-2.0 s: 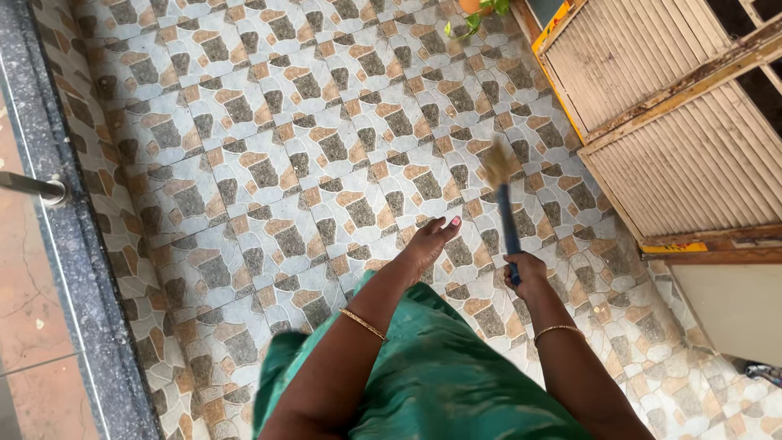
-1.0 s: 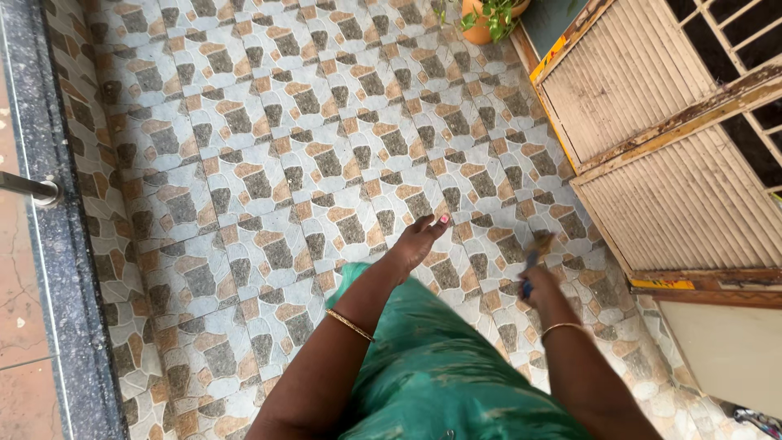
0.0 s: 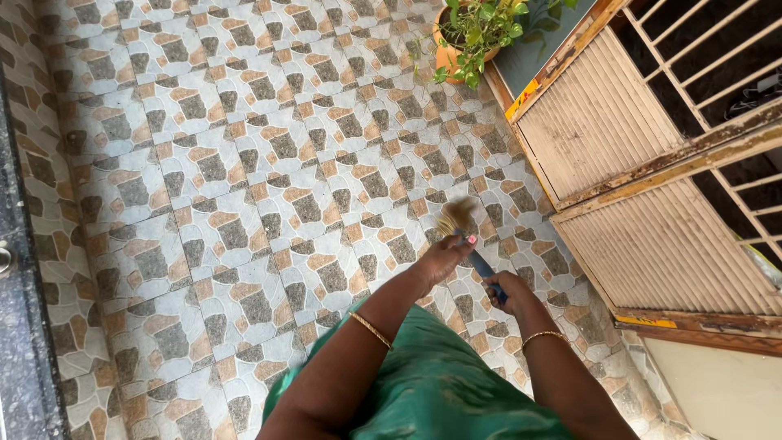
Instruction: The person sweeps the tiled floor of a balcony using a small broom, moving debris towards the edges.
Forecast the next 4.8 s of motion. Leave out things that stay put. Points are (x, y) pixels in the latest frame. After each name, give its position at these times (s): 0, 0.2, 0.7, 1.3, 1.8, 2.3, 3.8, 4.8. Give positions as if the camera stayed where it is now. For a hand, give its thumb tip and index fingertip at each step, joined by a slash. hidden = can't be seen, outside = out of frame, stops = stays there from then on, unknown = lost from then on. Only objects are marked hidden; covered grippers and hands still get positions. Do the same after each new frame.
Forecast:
small straw broom with blue handle: (472, 251) (481, 222) (475, 219) (475, 194) (450, 162) (391, 173) (370, 192) (295, 247)
left hand: (473, 241)/(458, 235) (477, 227)/(463, 223) (456, 199)/(443, 204) (423, 188)/(407, 199) (385, 205)/(371, 217) (374, 202)/(363, 215) (304, 216)/(298, 224) (255, 266)/(259, 270)
right hand: (486, 278)/(486, 282) (503, 266)/(506, 269) (487, 247)/(490, 249) (484, 223)/(487, 223) (467, 199)/(471, 201) (433, 208)/(436, 209) (400, 222)/(404, 223) (316, 267)/(320, 271)

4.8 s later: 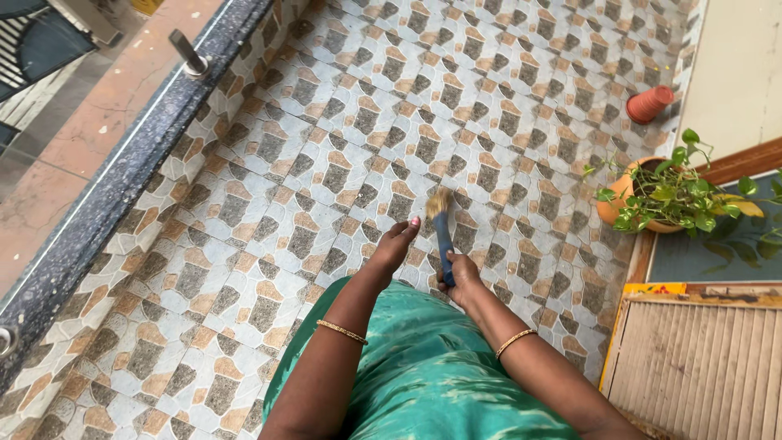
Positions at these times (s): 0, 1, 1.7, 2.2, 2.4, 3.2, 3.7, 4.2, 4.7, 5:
small straw broom with blue handle: (442, 229) (341, 338) (235, 419) (324, 418) (349, 365) (358, 327) outside (281, 416) outside outside
left hand: (418, 220)/(409, 225) (263, 336)/(272, 337) (264, 421)/(271, 412) outside outside (349, 390)/(349, 391) outside outside outside outside
right hand: (445, 257)/(445, 262) (381, 328)/(386, 326) (299, 437)/outside (359, 408)/(364, 403) (371, 405)/(375, 398) (359, 369)/(366, 370) (311, 402)/(308, 390) (323, 382)/(319, 372) (327, 374)/(324, 362) (317, 379)/(316, 364)

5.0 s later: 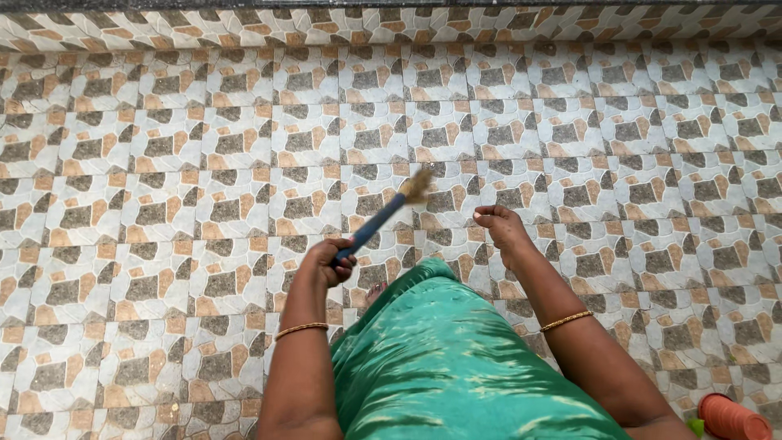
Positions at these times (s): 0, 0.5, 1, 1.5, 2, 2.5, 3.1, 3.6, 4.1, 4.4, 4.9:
small straw broom with blue handle: (387, 211) (352, 228) (348, 170) (423, 208) (378, 214) (336, 157) (332, 159) (326, 187) (286, 204) (327, 162) (285, 202)
left hand: (352, 239)/(350, 249) (353, 259)/(358, 262) (333, 220)/(334, 230) (377, 235)/(377, 244) (379, 239)/(378, 248) (321, 205)/(321, 216) (288, 210)/(291, 219) (293, 218)/(292, 226) (284, 228)/(291, 237) (289, 197)/(291, 208) (279, 225)/(283, 229)
right hand: (475, 217)/(477, 213) (451, 219)/(457, 212) (480, 230)/(484, 225) (491, 228)/(493, 225) (481, 221)/(483, 221) (464, 204)/(466, 204) (410, 175)/(413, 176) (397, 171)/(400, 173) (399, 176)/(403, 179) (380, 185)/(384, 187) (377, 179)/(379, 182)

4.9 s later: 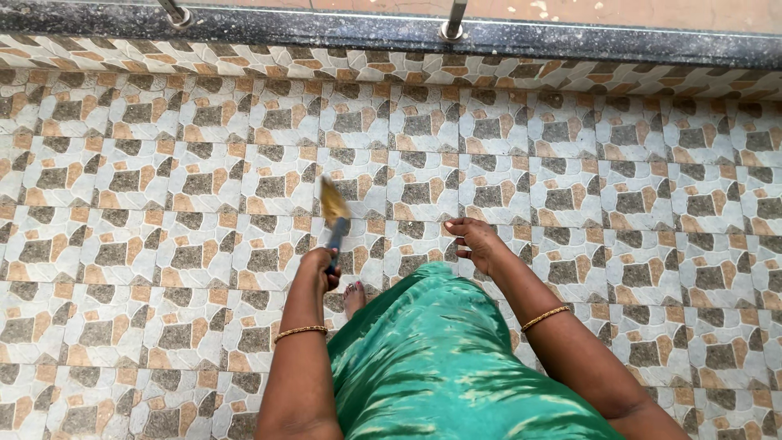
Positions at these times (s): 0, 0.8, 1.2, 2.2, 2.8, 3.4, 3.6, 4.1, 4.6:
small straw broom with blue handle: (338, 229) (385, 213) (482, 172) (446, 180) (463, 177) (457, 171) (439, 177) (401, 151) (458, 137)
left hand: (330, 252)/(334, 256) (364, 240)/(364, 247) (455, 205)/(461, 220) (393, 188)/(393, 194) (362, 186)/(368, 188) (385, 168)/(390, 173) (371, 164)/(378, 167) (366, 144)/(367, 152) (349, 141)/(352, 149)
right hand: (447, 224)/(446, 225) (485, 226)/(484, 228) (461, 193)/(454, 205) (425, 242)/(428, 240) (418, 233)/(427, 229) (444, 226)/(449, 224) (445, 212)/(446, 216) (407, 190)/(410, 191) (418, 179)/(420, 180)

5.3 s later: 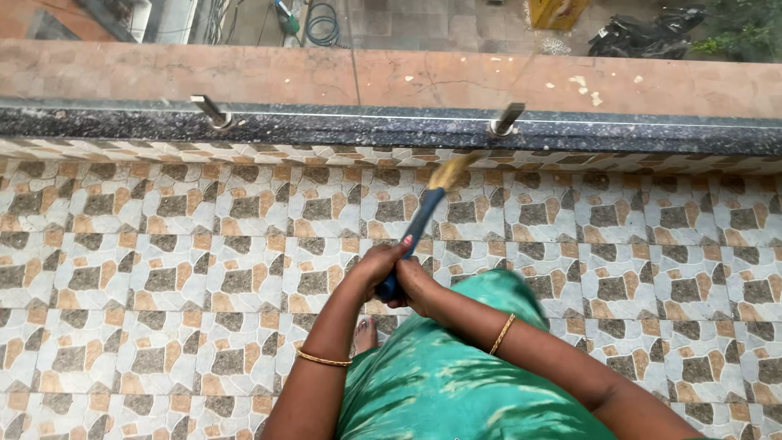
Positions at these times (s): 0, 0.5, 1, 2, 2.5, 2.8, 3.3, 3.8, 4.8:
small straw broom with blue handle: (426, 210) (297, 241) (305, 231) (405, 235) (497, 250) (450, 249) (507, 263) (562, 299) (543, 360)
left hand: (406, 238)/(406, 265) (302, 269)/(301, 275) (324, 256)/(321, 263) (373, 243)/(376, 244) (396, 228)/(398, 234) (424, 230)/(424, 235) (439, 234)/(446, 238) (454, 233)/(459, 239) (514, 246)/(518, 255)
right hand: (390, 254)/(383, 270) (348, 293)/(341, 292) (439, 261)/(436, 259) (391, 271)/(394, 272) (450, 280)/(452, 281) (462, 288)/(462, 291) (490, 315)/(497, 311) (532, 330)/(533, 333) (572, 410)/(571, 413)

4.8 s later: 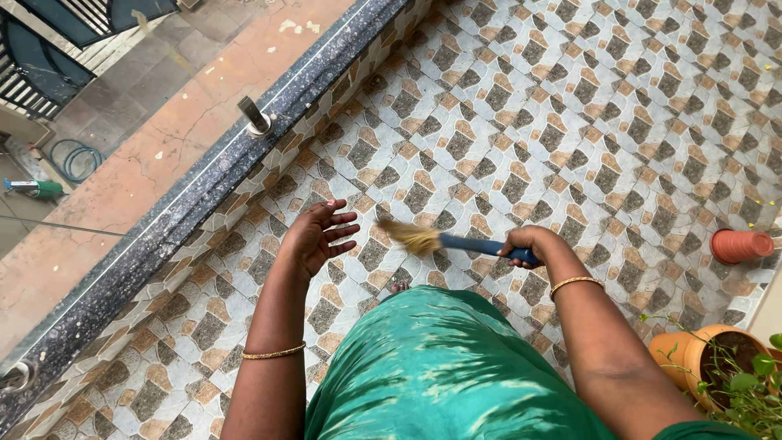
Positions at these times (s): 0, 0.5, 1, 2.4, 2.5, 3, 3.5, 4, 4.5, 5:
small straw broom with blue handle: (455, 242) (470, 231) (382, 222) (396, 189) (408, 173) (401, 163) (371, 160) (397, 172) (416, 216) (419, 196)
left hand: (331, 202)/(345, 203) (337, 195)/(352, 197) (298, 212)/(311, 212) (290, 196)/(299, 195) (296, 190)/(306, 190) (314, 169)/(324, 172) (261, 188)/(276, 189) (269, 186)/(282, 188) (334, 141)/(342, 146) (350, 130)/(358, 136)
right hand: (499, 254)/(502, 255) (494, 256)/(498, 257) (419, 239)/(421, 240) (413, 225)/(415, 225) (414, 229)/(416, 225) (410, 221)/(412, 218) (387, 198)/(390, 199) (396, 210)/(399, 211) (459, 240)/(462, 240) (459, 229)/(461, 226)

